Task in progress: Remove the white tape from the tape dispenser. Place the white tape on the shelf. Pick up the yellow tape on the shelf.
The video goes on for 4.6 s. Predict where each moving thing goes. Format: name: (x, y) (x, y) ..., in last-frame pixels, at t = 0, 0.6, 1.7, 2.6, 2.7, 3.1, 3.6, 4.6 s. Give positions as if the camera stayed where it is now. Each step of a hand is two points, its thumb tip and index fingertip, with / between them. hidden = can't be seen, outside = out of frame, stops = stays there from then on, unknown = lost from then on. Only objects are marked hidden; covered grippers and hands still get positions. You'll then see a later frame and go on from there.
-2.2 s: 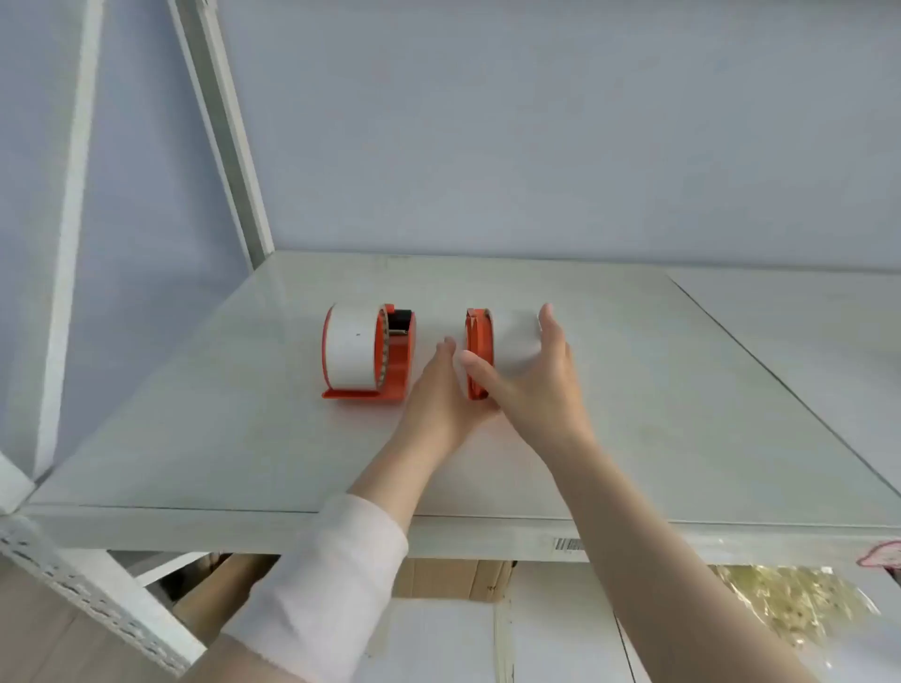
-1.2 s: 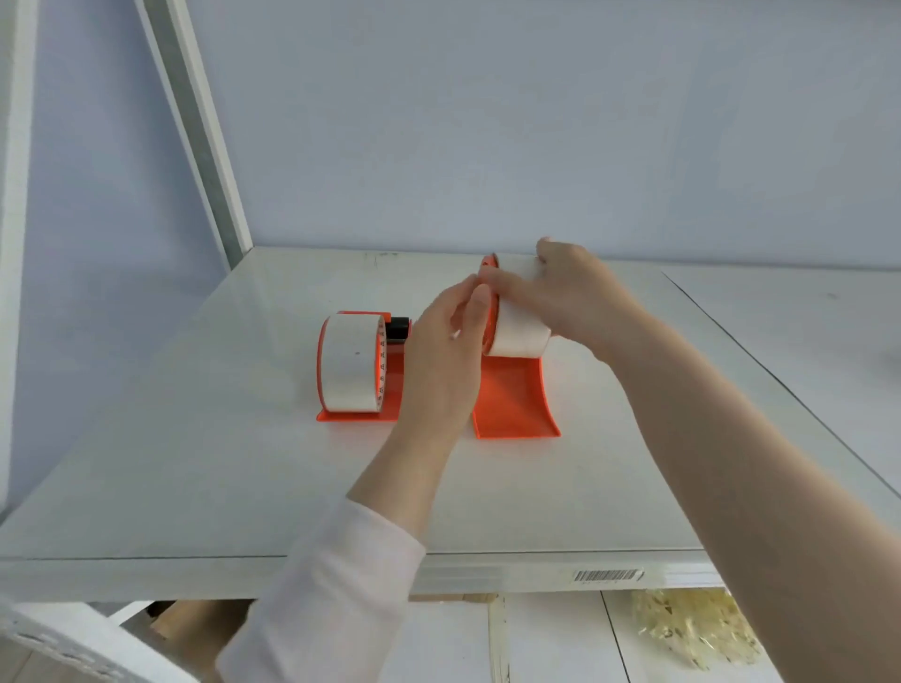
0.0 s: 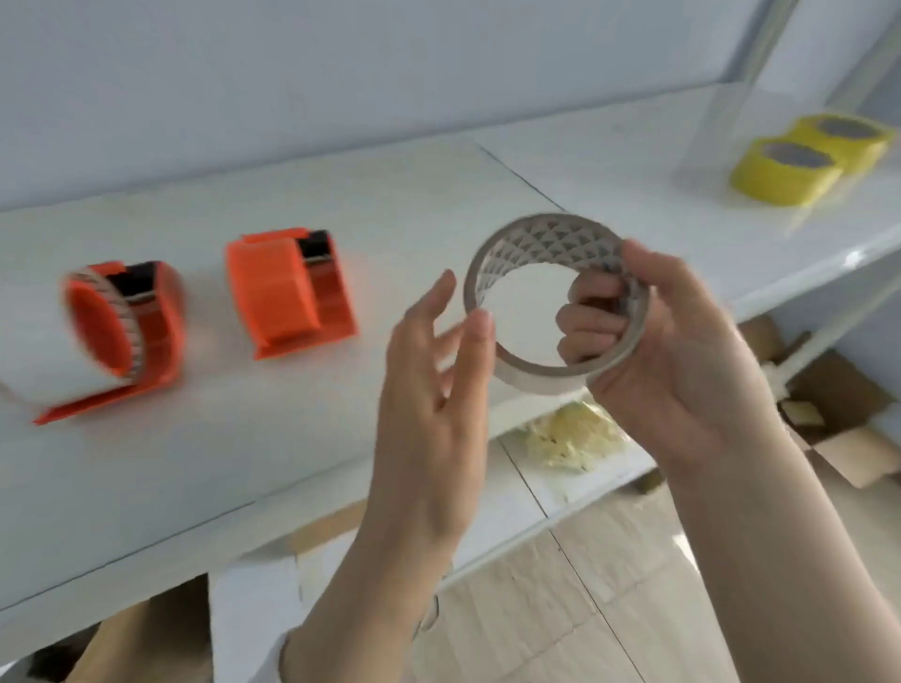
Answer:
white tape roll: (555, 303) outside outside outside outside outside (868, 139) hidden
yellow tape roll: (840, 142) (840, 142) (840, 142) (840, 142) (840, 142) (840, 142) (824, 148) outside
left hand: (501, 307)/(483, 268) outside outside outside outside outside (853, 116)/(791, 115) outside
right hand: (615, 248)/(606, 268) outside outside outside outside outside outside/(880, 119) outside

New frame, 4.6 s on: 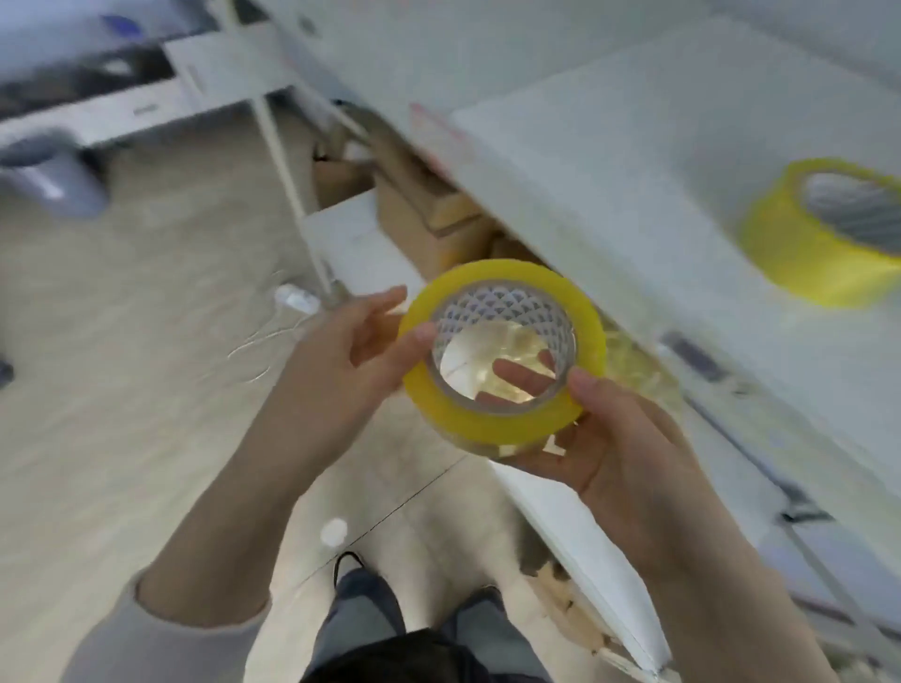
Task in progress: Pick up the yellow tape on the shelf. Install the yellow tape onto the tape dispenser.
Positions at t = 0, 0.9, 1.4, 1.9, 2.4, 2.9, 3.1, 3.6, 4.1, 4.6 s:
yellow tape roll: (503, 356) (140, 312) (130, 130) outside outside outside outside outside outside outside
left hand: (433, 326)/(427, 289) (39, 310)/(94, 318) (57, 118)/(106, 136) outside outside outside outside outside outside outside
right hand: (570, 382)/(516, 369) (141, 283)/(145, 294) (137, 84)/(134, 105) outside outside outside outside outside outside outside

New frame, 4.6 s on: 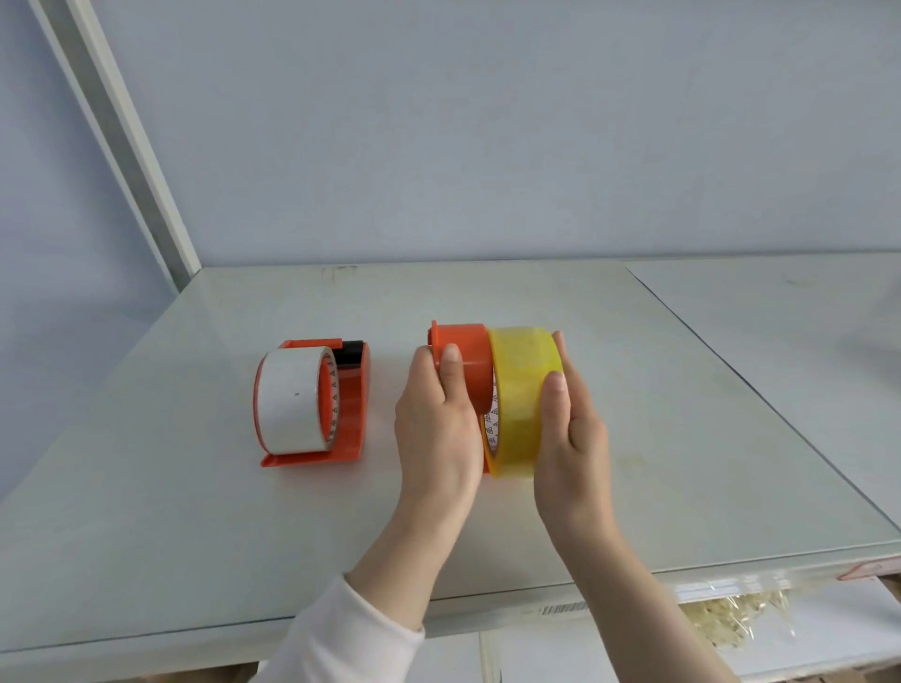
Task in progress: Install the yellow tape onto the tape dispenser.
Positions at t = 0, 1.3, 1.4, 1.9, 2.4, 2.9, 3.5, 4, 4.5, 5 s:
yellow tape roll: (522, 399) (480, 411) (483, 420) (482, 424) (484, 426) (485, 427) (482, 431) (483, 445) stops
orange tape dispenser: (466, 377) (438, 395) (436, 397) (439, 382) (439, 382) (439, 383) (445, 386) (447, 396) stops
left hand: (445, 336)/(458, 369) (497, 394)/(497, 370) (504, 380)/(502, 368) (482, 387)/(501, 396) (483, 382)/(505, 385) (490, 389)/(503, 383) (498, 398)/(499, 385) (483, 407)/(489, 407) (500, 394)/(493, 394) (502, 397)/(490, 400)
right hand: (552, 372)/(552, 328) (477, 353)/(477, 358) (486, 297)/(487, 319) (552, 278)/(513, 296) (463, 303)/(474, 322) (450, 333)/(459, 338) (516, 327)/(531, 311) (536, 336)/(523, 319) (575, 298)/(534, 306) (491, 322)/(500, 296)

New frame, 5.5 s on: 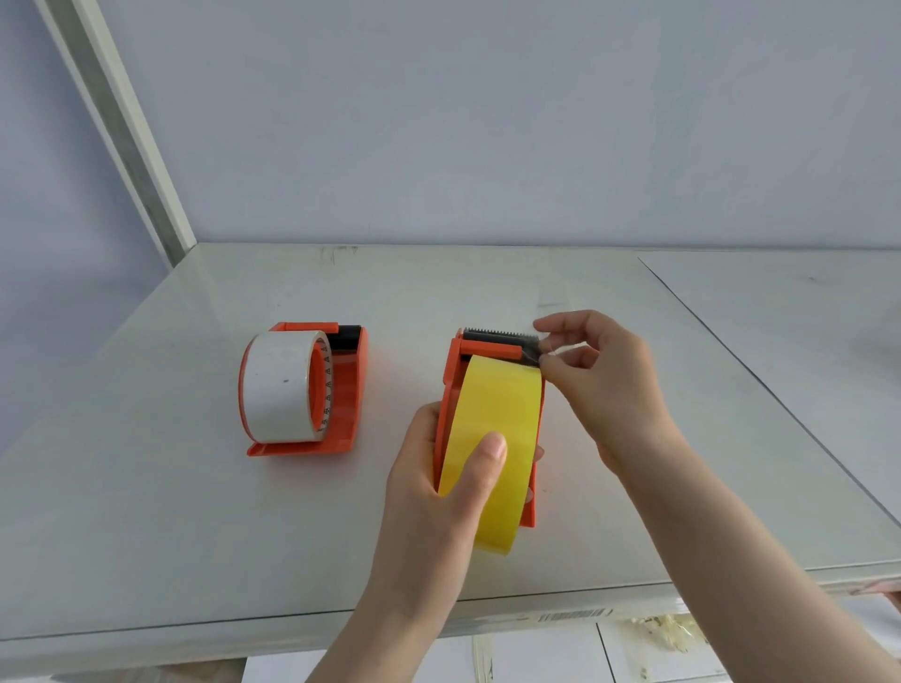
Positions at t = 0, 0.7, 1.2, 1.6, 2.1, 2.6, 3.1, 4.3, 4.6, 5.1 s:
yellow tape roll: (493, 449) (524, 473) (514, 463) (519, 461) (509, 448) (517, 440) (545, 470) (459, 403) (462, 354) (460, 373)
orange tape dispenser: (452, 401) (485, 408) (476, 397) (480, 397) (466, 382) (473, 369) (502, 393) (562, 360) (569, 364) (624, 390)
left hand: (498, 434)/(500, 410) (543, 507)/(523, 449) (535, 497)/(515, 441) (538, 492)/(518, 433) (524, 490)/(504, 409) (536, 480)/(520, 398) (570, 536)/(555, 444) (469, 436)/(486, 364) (503, 358)/(503, 320) unknown
right hand: (539, 360)/(534, 326) (546, 343)/(544, 303) (584, 301)/(551, 294) (533, 303)/(548, 290) (520, 292)/(551, 275) (513, 265)/(563, 257) (526, 229)/(568, 223) (545, 300)/(548, 291) (536, 340)/(522, 341) (576, 298)/(563, 292)

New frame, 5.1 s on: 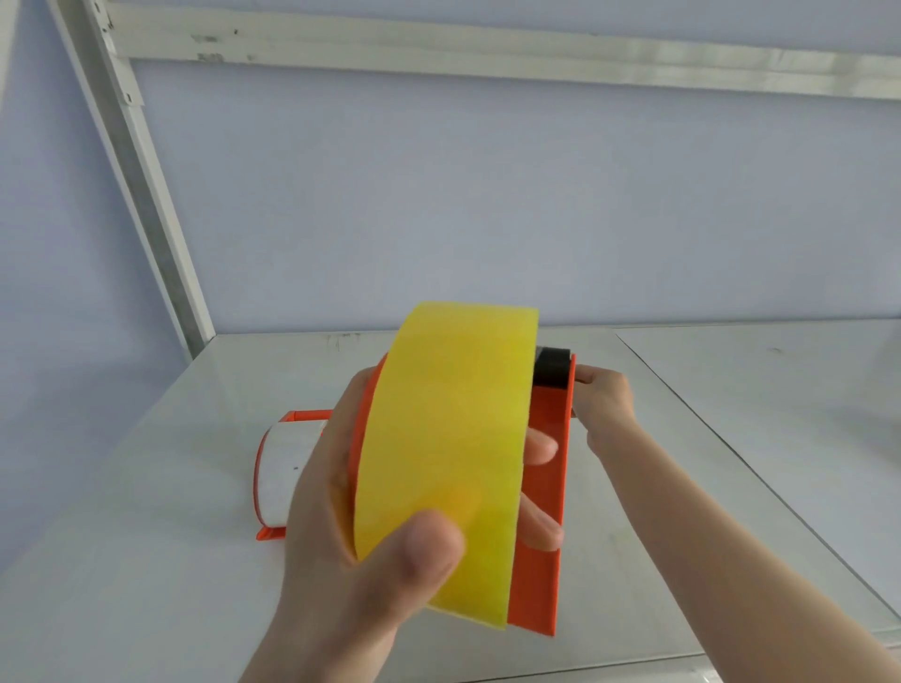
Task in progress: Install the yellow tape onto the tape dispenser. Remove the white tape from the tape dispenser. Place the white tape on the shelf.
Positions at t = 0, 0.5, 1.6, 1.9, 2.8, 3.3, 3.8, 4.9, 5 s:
white tape roll: (286, 472) (286, 472) (286, 472) (286, 472) (283, 407) (305, 420) (347, 448) hidden hidden
yellow tape roll: (446, 458) (482, 334) (504, 456) stops
orange tape dispenser: (546, 482) (436, 348) (461, 471) stops
orange tape dispenser: (303, 417) (303, 417) (303, 417) (303, 417) (212, 501) (153, 539) (130, 574) hidden hidden
left hand: (471, 472)/(479, 413) (510, 335)/(473, 305) (471, 500)/(415, 431) (259, 480)/(223, 432) (332, 546)/(280, 436) (270, 421)/(267, 417) (272, 489)/(265, 477) outside unknown
right hand: (554, 380)/(542, 374) (467, 479)/(457, 477) (556, 574)/(520, 554) (280, 529)/(335, 464) (245, 365)/(291, 392) (266, 388)/(290, 391) (343, 415)/(347, 431) unknown

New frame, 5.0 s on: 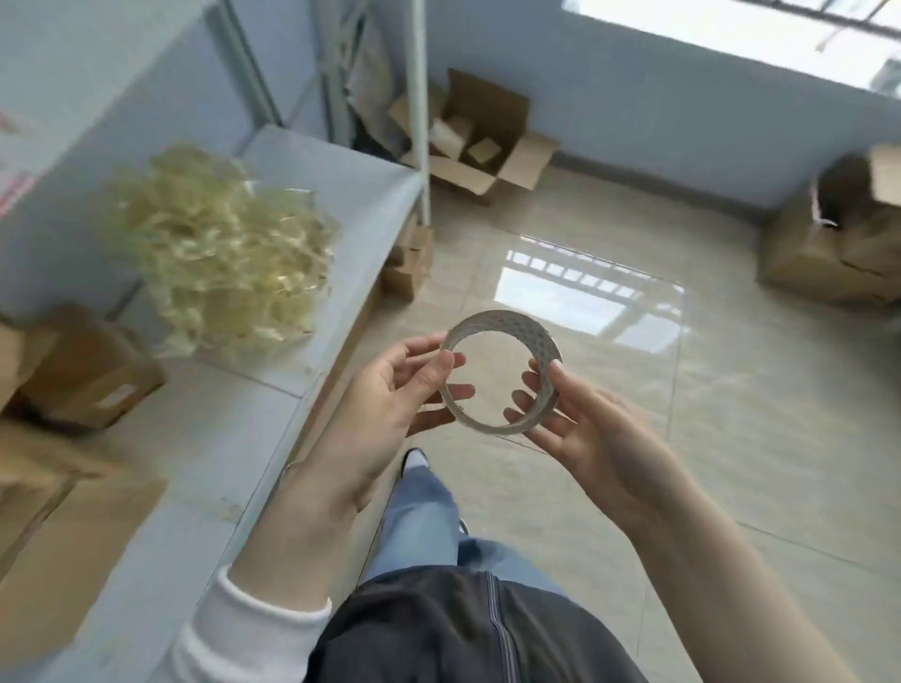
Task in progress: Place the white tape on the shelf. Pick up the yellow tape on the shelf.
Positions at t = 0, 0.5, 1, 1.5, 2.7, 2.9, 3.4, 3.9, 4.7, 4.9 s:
white tape roll: (500, 372) (549, 152) outside outside outside outside outside hidden hidden hidden
yellow tape roll: hidden hidden outside outside outside outside outside (193, 216) outside outside
left hand: (452, 360)/(458, 340) (517, 117)/(515, 132) outside outside outside outside outside (194, 215)/(212, 215) outside unknown
right hand: (551, 368)/(519, 365) (594, 133)/(569, 153) outside outside outside outside outside (164, 90)/(162, 196) outside outside

